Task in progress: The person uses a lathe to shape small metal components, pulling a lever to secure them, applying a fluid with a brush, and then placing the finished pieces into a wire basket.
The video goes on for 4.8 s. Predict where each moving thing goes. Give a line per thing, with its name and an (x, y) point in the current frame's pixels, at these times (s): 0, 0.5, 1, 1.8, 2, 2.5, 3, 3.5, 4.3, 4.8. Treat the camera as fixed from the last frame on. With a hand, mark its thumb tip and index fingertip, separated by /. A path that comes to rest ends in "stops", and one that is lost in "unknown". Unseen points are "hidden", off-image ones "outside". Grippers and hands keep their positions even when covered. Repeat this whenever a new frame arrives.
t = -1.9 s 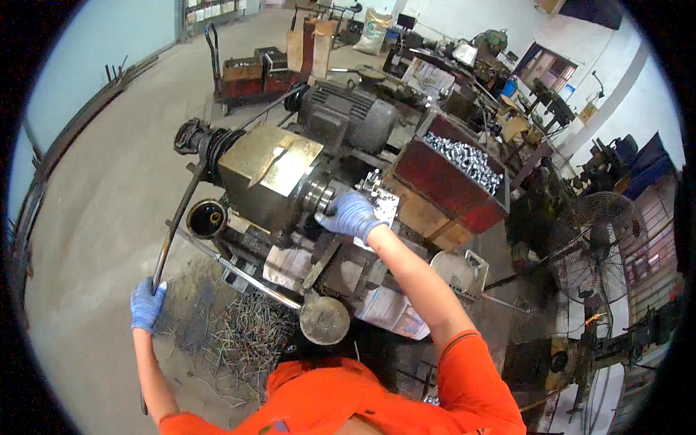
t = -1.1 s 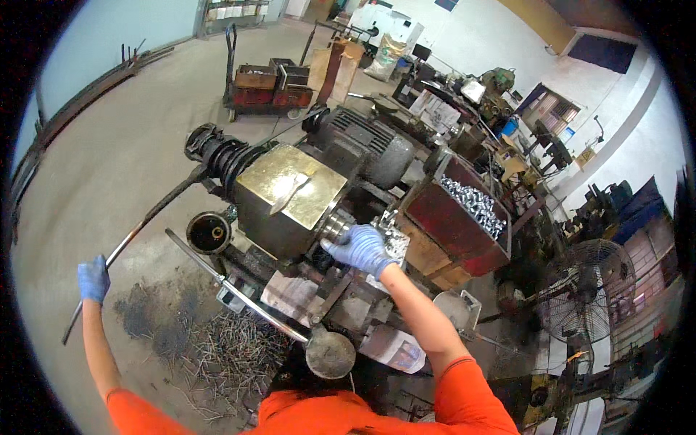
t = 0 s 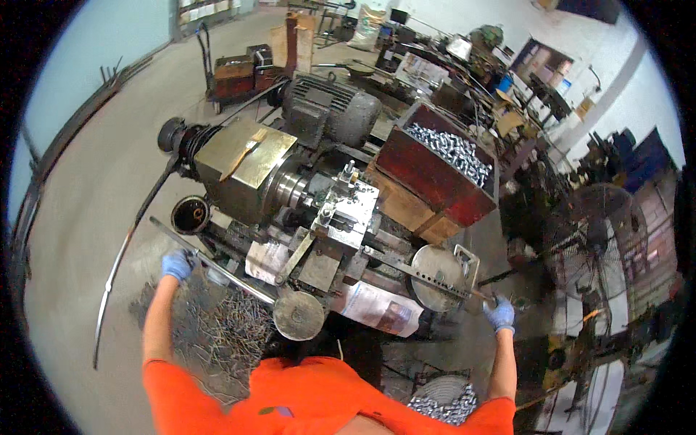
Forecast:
steel feed lever on round disc: (493, 302) (491, 325) (468, 358) (466, 362) (465, 361) (465, 363) (462, 364) (458, 369) stops
left hand: (191, 258)/(186, 257) (213, 227)/(208, 226) (214, 224)/(207, 225) (213, 223)/(205, 222) (213, 223)/(206, 222) (213, 223)/(206, 222) (211, 222)/(204, 222) stops
right hand: (484, 304)/(496, 297) (483, 326)/(492, 327) (476, 403)/(482, 406) (472, 408)/(476, 411) (470, 408)/(475, 413) (470, 408)/(474, 414) (465, 407)/(472, 412) (461, 413)/(469, 415) (456, 417)/(464, 419) (455, 418)/(462, 421)

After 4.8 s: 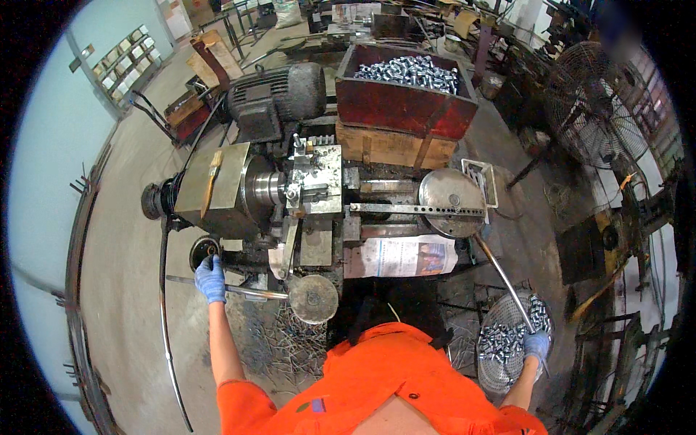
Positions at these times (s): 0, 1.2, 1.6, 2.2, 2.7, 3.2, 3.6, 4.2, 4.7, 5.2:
long bent steel clamping lever: (163, 315) (163, 315) (163, 315) (163, 315) (163, 315) (180, 317) (180, 318) (174, 338) stops
steel feed lever on round disc: (511, 290) (523, 197) stops
wooden-handled brush: (211, 182) (211, 182) (211, 182) (211, 182) (211, 182) (211, 182) (211, 182) (210, 188) (282, 199) (252, 227)
small metal component: hidden (282, 188) (282, 188) (282, 188) (282, 188) (281, 186) (285, 183) (412, 188) (433, 227) (442, 237)
left hand: (216, 256)/(213, 257) (193, 274)/(195, 273) (252, 291)/(244, 287) (254, 295)/(248, 295) (188, 307)/(190, 303) (190, 326)/(185, 335) (190, 316)/(175, 312) (217, 216)/(202, 200) (274, 213)/(273, 202) (239, 236)/(239, 232)
right hand: (528, 336)/(536, 336) (502, 208)/(518, 192) (501, 258)/(508, 256) (343, 224)/(351, 222) (314, 207)/(322, 206) (270, 208)/(287, 193) (276, 190)/(297, 178) (403, 189)/(411, 176) (429, 229)/(434, 223) (437, 238)/(443, 231)

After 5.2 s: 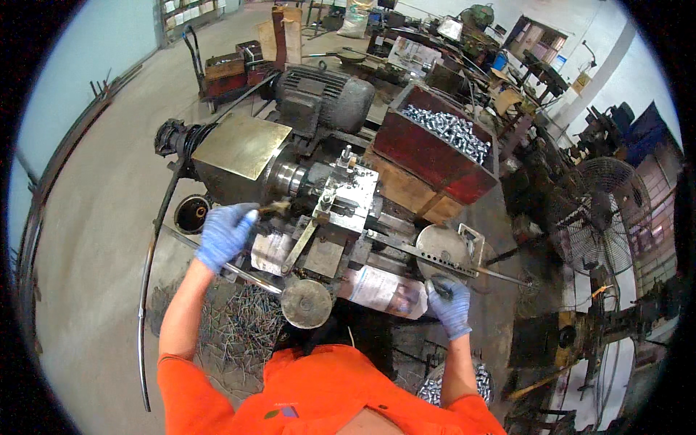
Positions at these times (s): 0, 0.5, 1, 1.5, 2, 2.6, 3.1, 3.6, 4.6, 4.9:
wooden-handled brush: (266, 210) (193, 213) (195, 209) (194, 212) (173, 184) (212, 147) (207, 152) (224, 142) (224, 160) (233, 147)
small metal component: (433, 286) (434, 293) (438, 305) (433, 307) (442, 309) (445, 313) (444, 314) (446, 315) (448, 314) (446, 308)
left hand: (255, 214)/(254, 209) (197, 210)/(194, 211) (192, 207)/(190, 207) (198, 209)/(196, 212) (164, 200)/(166, 196) (202, 161)/(202, 151) (194, 167)/(194, 156) (220, 139)/(221, 130) (213, 170)/(215, 159) (223, 158)/(225, 147)
right hand: (428, 285)/(435, 281) (430, 290)/(434, 289) (435, 302)/(439, 304) (430, 306)/(435, 304) (439, 307)/(444, 307) (442, 313)/(448, 315) (440, 313)/(446, 314) (442, 314)/(449, 315) (445, 314)/(450, 315) (441, 307)/(447, 307)

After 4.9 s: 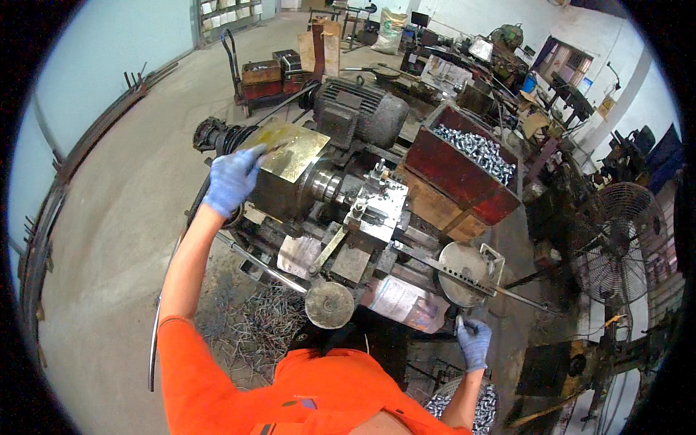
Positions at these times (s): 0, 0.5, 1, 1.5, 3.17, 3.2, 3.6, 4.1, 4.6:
wooden-handled brush: (273, 149) (274, 164) (300, 168) (308, 164) (287, 168) stops
small metal component: (461, 322) (461, 327) (460, 323) (461, 335) (419, 309) (407, 293) (375, 269) (336, 229) (345, 198)
left hand: (263, 158)/(265, 148) (262, 177)/(267, 165) (286, 176)/(290, 160) (289, 181)/(290, 164) (387, 278)/(387, 259) (401, 282)/(401, 263) (369, 263)/(380, 252) (312, 228)/(320, 217) (141, 259)/(143, 254)
right hand: (457, 321)/(462, 322) (459, 325)/(464, 326) (457, 321)/(462, 321) (458, 333)/(463, 336) (414, 318)/(420, 308) (400, 313)/(406, 301) (367, 298)/(368, 283) (330, 255)/(331, 243) (329, 211)/(344, 209)

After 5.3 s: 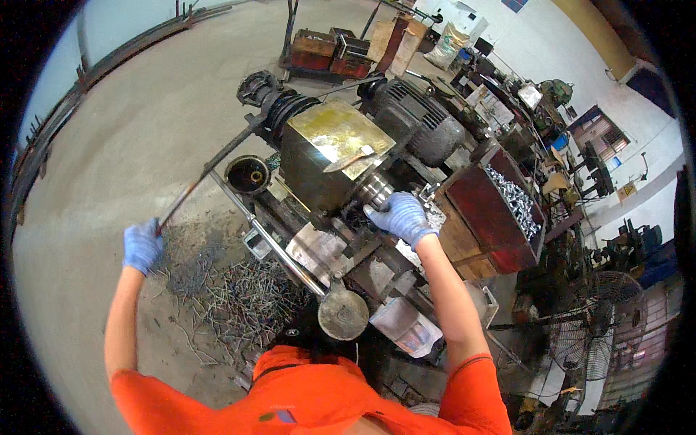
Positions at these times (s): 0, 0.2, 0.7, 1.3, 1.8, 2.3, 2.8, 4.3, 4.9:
long bent steel clamping lever: (171, 212) (154, 176) (169, 198) stops
steel feed lever on round disc: (505, 350) (505, 350) (505, 350) (498, 346) (490, 371) (455, 392) (455, 394) (447, 397) (443, 401)
lathe tool slide block: (421, 229) (421, 229) (421, 229) (396, 222) (392, 216) (390, 216) (394, 213) (382, 208) (378, 204)
left hand: (157, 233)/(153, 228) (132, 193)/(134, 184) (220, 222)/(216, 220) (227, 220)/(223, 215) (261, 184)/(257, 180) (261, 187)/(255, 183) (261, 186)/(255, 181) (252, 177)/(251, 173) (252, 178)/(250, 173)
right hand: (366, 212)/(387, 217) (369, 208)/(389, 212) (441, 242)/(449, 243) (488, 345)/(497, 342) (480, 363)/(489, 364) outside outside outside outside

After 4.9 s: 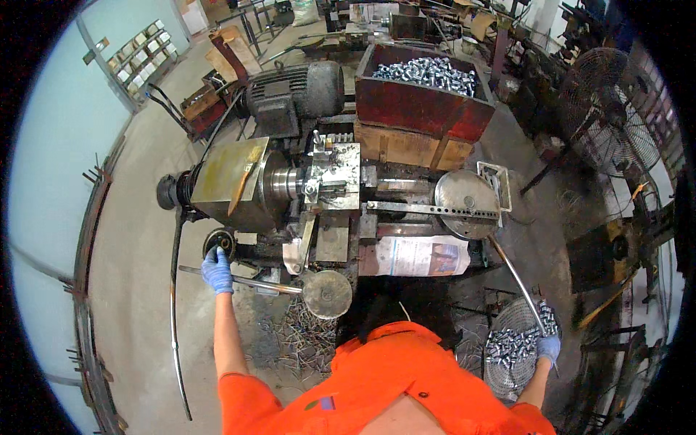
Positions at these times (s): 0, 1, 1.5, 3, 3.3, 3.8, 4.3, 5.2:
long bent steel clamping lever: (172, 304) (172, 304) (172, 304) (172, 304) (172, 304) (172, 304) (172, 304) (185, 313)
steel feed lever on round disc: (524, 291) (521, 297) (522, 295) (525, 203) stops
left hand: (220, 248)/(217, 246) (217, 248)/(216, 246) (219, 248)/(217, 245) (260, 275)/(254, 274) (261, 282)/(259, 283) (269, 290)/(263, 289) (197, 280)/(196, 277) (211, 326)/(201, 328)
right hand: (542, 338)/(549, 338) (539, 344)/(544, 345) (538, 340)/(543, 342) (346, 231)/(352, 203) (416, 243)/(425, 222) (475, 297)/(484, 296) (392, 199)/(398, 184) (305, 188)/(314, 168)

